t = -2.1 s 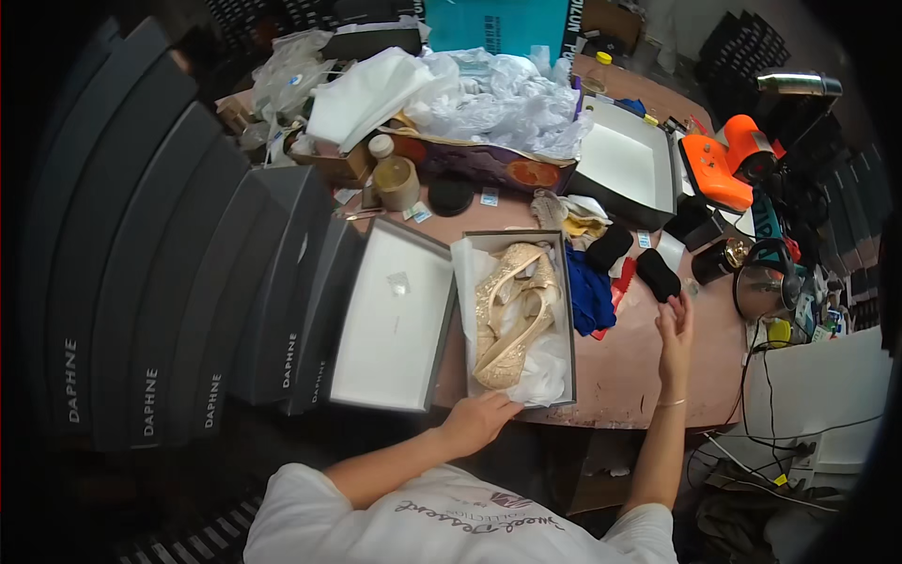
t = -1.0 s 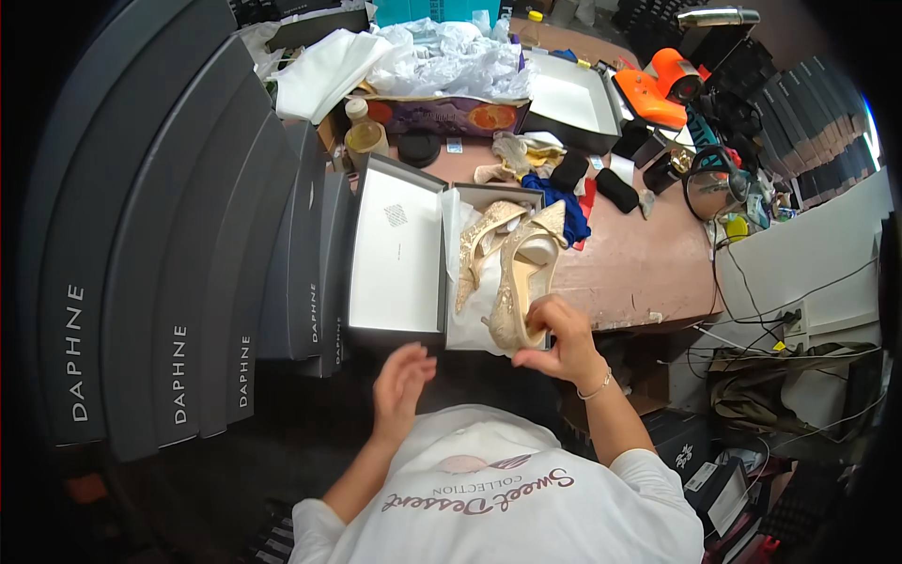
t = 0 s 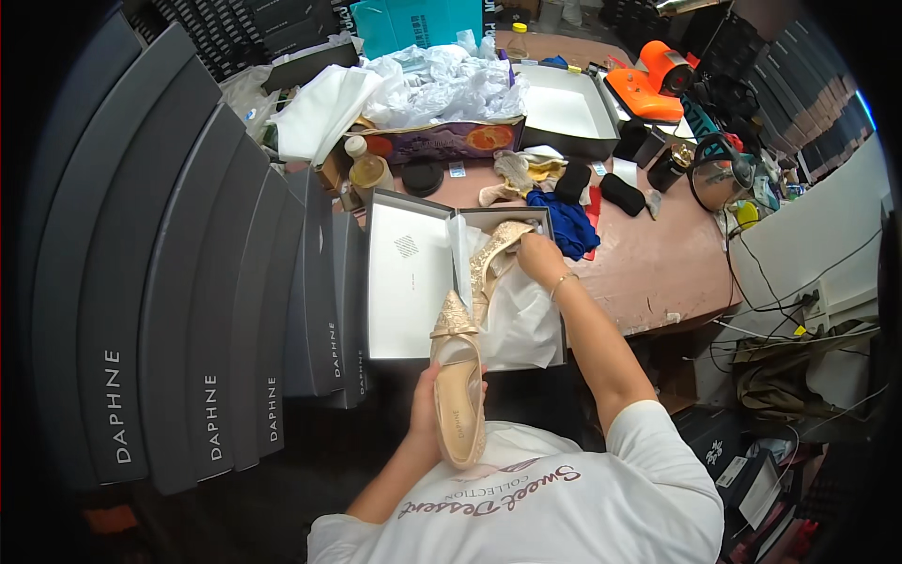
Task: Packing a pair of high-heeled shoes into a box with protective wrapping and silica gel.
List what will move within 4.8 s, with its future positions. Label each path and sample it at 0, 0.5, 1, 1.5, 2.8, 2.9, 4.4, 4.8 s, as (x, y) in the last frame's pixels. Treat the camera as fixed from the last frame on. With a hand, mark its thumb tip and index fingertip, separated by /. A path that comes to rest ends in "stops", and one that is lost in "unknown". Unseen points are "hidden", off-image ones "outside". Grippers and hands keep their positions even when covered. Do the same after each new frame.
gold lace high-heeled shoe: (457, 381) (457, 377) (461, 360) (455, 371) (414, 232) (404, 239) (413, 307) (423, 345)
translucent white foam wrapping sheet: (519, 321) (519, 321) (519, 321) (519, 321) (503, 323) (507, 337) (522, 330) (514, 328)
white paper slip: hidden hidden hidden hidden hidden hidden (612, 236) (609, 214)
left hand: (435, 364)/(477, 365) (432, 361)/(471, 359) (429, 357)/(452, 341) (431, 372)/(439, 351) (428, 228)/(437, 229) (420, 237)/(429, 234) (385, 284)/(425, 279) (394, 301)/(450, 304)
right hand: (517, 247)/(524, 251) (513, 246)/(517, 239) (473, 372)/(469, 361) (460, 383)/(451, 373) (500, 327)/(505, 292) (502, 318)/(508, 284) (608, 249)/(611, 233) (529, 318)/(526, 293)

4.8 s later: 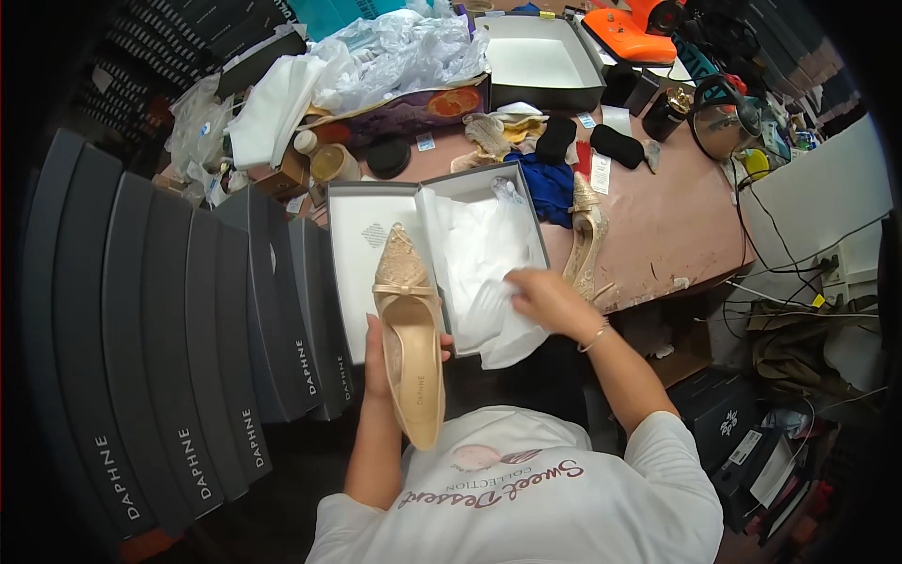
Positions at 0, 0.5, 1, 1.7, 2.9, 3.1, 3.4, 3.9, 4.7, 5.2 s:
gold lace high-heeled shoe: (409, 338) (412, 243) (412, 243) (412, 243) (412, 243) (412, 243) (410, 251) (429, 305) (444, 385) (442, 359)
translucent white foam wrapping sheet: (500, 317) (674, 143) (655, 167) (688, 216) stops
white tissue paper: (475, 243) (475, 243) (475, 243) (477, 247) (573, 124) (592, 157) stops
white toe shaper insert: hidden hidden hidden hidden hidden hidden hidden (485, 315) (511, 343) (442, 387)
left hand: (362, 306)/(427, 297) (486, 305)/(477, 254) (479, 273)/(491, 249) (458, 224)/(445, 194) (565, 167)/(578, 134) (442, 199)/(414, 166) (419, 261)/(399, 249) (428, 363)/(412, 318) (408, 368)/(458, 355) (408, 354)/(447, 342)
right hand: (519, 301)/(514, 273) (729, 172)/(736, 164) (640, 218)/(669, 197) (507, 272)/(499, 249) (482, 276)/(474, 267) (487, 260)/(482, 251) (494, 270)/(481, 247) (495, 291)/(487, 292) (523, 334)/(524, 324) (470, 399)/(461, 392)

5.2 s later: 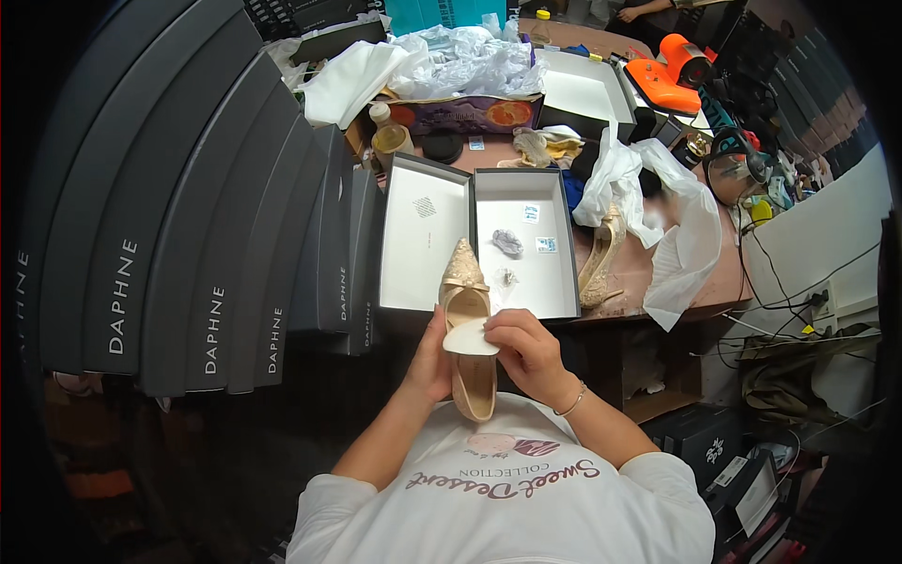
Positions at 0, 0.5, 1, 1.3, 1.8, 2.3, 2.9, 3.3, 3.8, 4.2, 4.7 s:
gold lace high-heeled shoe: (468, 321) (476, 310) (472, 314) (464, 298) (458, 289) (464, 301) (465, 301) (463, 294) (471, 306) (486, 343) (469, 336)
white toe shaper insert: (469, 338) (468, 320) (467, 303) (457, 270) (456, 270) (463, 280) (463, 282) (463, 276) hidden hidden hidden
white toe shaper insert: hidden hidden hidden hidden hidden hidden hidden (497, 34) (482, 313) (487, 322) (466, 310)
left hand: (439, 308)/(475, 308) (465, 307)/(471, 292) (450, 303)/(474, 296) (447, 292)/(464, 284) (441, 280)/(456, 273) (444, 285)/(465, 287) (447, 291)/(463, 288) (445, 283)/(467, 284) (458, 308)/(471, 298) (489, 344)/(475, 320) (452, 330)/(484, 334)
right hand: (491, 356)/(488, 344) (493, 337)/(487, 326) (480, 319)/(478, 312) (470, 273)/(472, 266) (480, 109)/(484, 113) (468, 117)/(484, 119) (482, 45)/(481, 46) (508, 43)/(505, 35) (494, 327)/(490, 298) (500, 310)/(500, 296) (506, 249)/(515, 215)

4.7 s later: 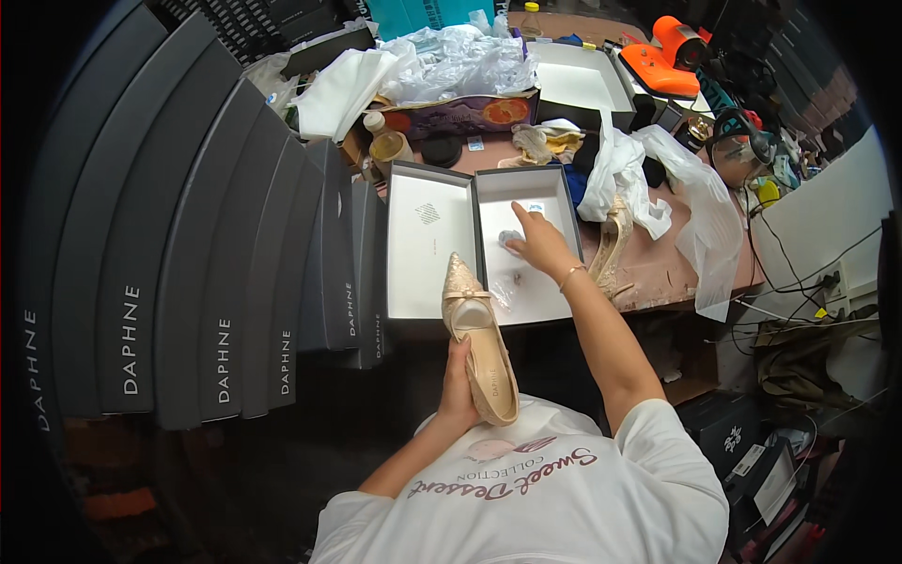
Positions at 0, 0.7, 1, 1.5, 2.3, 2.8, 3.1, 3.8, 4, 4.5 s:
gold lace high-heeled shoe: (478, 341) (482, 332) (478, 337) (478, 334) (444, 332) (478, 310) (503, 343) (489, 353) (493, 348) (478, 346)
gold lace high-heeled shoe: (610, 251) (610, 251) (610, 251) (610, 251) (610, 251) (610, 251) (610, 251) (616, 249) (631, 288) (535, 340)
crumpled paper stuffing wad: (510, 240) (484, 320) (481, 329) (461, 320) (433, 307) hidden hidden hidden hidden hidden
small clear bag of heel tips: (509, 285) (509, 285) (509, 285) (509, 285) (508, 286) (528, 215) stops
left hand: (461, 336)/(493, 337) (484, 337)/(468, 308) (474, 342)/(460, 313) (477, 343)/(467, 314) (429, 338)/(468, 324) (464, 314)/(506, 311) (497, 337)/(484, 306) (452, 311)/(528, 340) (458, 307)/(524, 329) (438, 303)/(504, 307)
right hand: (511, 249)/(516, 214) (491, 335)/(491, 313) (486, 347)/(491, 327) (479, 331)/(481, 308) (510, 286)/(511, 257) (515, 258)/(514, 225) (510, 322)/(517, 271) (625, 255)/(625, 247) (636, 298)/(621, 295) (529, 338)/(519, 365)

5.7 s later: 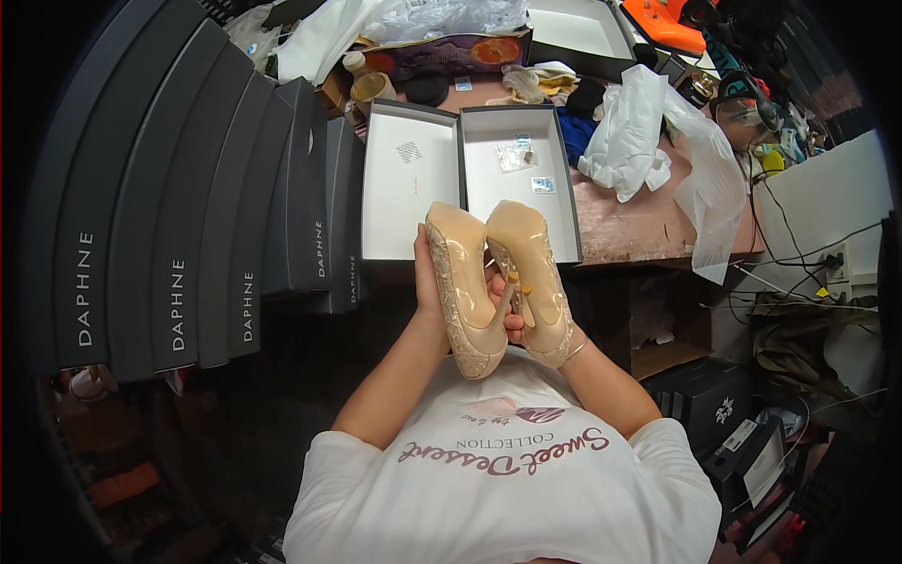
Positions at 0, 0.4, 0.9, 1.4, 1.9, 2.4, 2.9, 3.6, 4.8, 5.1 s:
gold lace high-heeled shoe: (464, 289) (475, 284) (498, 264) (495, 285) (495, 304) (405, 188) (441, 201) stops
gold lace high-heeled shoe: (531, 282) (570, 257) (619, 172) (612, 180) (610, 180) (634, 213) (507, 318) (487, 344) stops
white toe shaper insert: hidden hidden hidden hidden hidden (636, 182) (491, 267) hidden (474, 322) (466, 316)
crumpled paper stuffing wad: hidden hidden (488, 240) (484, 255) (498, 273) hidden hidden hidden hidden hidden
crumpled paper stuffing wad: hidden hidden hidden hidden hidden hidden hidden hidden (494, 362) (498, 334)
left hand: (413, 226)/(498, 236) (414, 222)/(481, 228) (488, 259)/(486, 227) (453, 243)/(487, 240) (468, 279)/(512, 292) (397, 170)/(413, 172) (450, 229)/(490, 215) (452, 260)/(487, 263) (445, 274)/(483, 282) (436, 266)/(477, 269)
right hand: (520, 249)/(505, 286) (564, 240)/(539, 253) (620, 162)/(635, 150) (511, 299)/(510, 257) (601, 213)/(631, 176) (654, 240)/(647, 212) (553, 332)/(530, 293) (486, 302)/(494, 298) (494, 377)/(481, 352) (497, 342)/(498, 315)

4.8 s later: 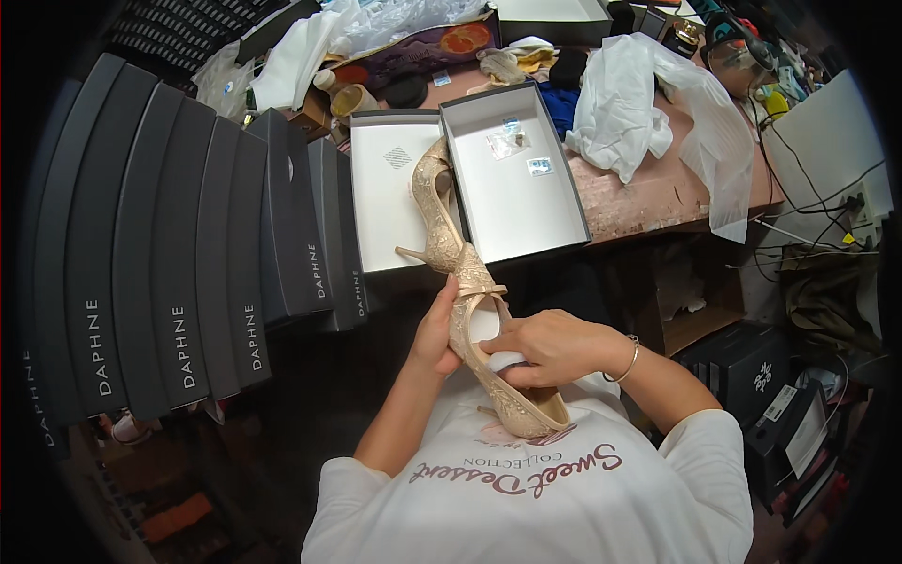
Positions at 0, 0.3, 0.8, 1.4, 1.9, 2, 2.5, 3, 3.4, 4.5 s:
gold lace high-heeled shoe: (496, 345) (489, 348) (497, 355) (473, 348) (468, 351) (468, 354) (481, 353) (479, 346) (476, 331) (455, 323)
white toe shaper insert: (483, 323) (473, 318) (494, 308) (524, 294) (492, 335) (481, 349) (464, 322) (458, 316) (472, 303) (452, 285)
crumpled paper stuffing wad: (506, 362) (503, 334) (476, 350) (579, 324) (552, 385) (530, 404) (477, 363) (491, 325) (506, 201) (503, 227)
left hand: (446, 278)/(487, 280) (435, 272)/(477, 269) (444, 278)/(478, 274) (417, 278)/(465, 272) (417, 276)/(464, 260) (419, 276)/(467, 261) (436, 278)/(475, 270) (435, 276)/(474, 266) (437, 295)/(474, 275) (438, 312)/(464, 299)
right hand: (506, 378)/(491, 353) (503, 342)/(499, 315) (485, 327)/(486, 321) (557, 326)/(550, 308) (540, 358)/(530, 343) (523, 369)/(521, 358) (484, 333)/(483, 328) (481, 315)/(469, 293) (506, 210)/(505, 186) (515, 225)/(513, 212)

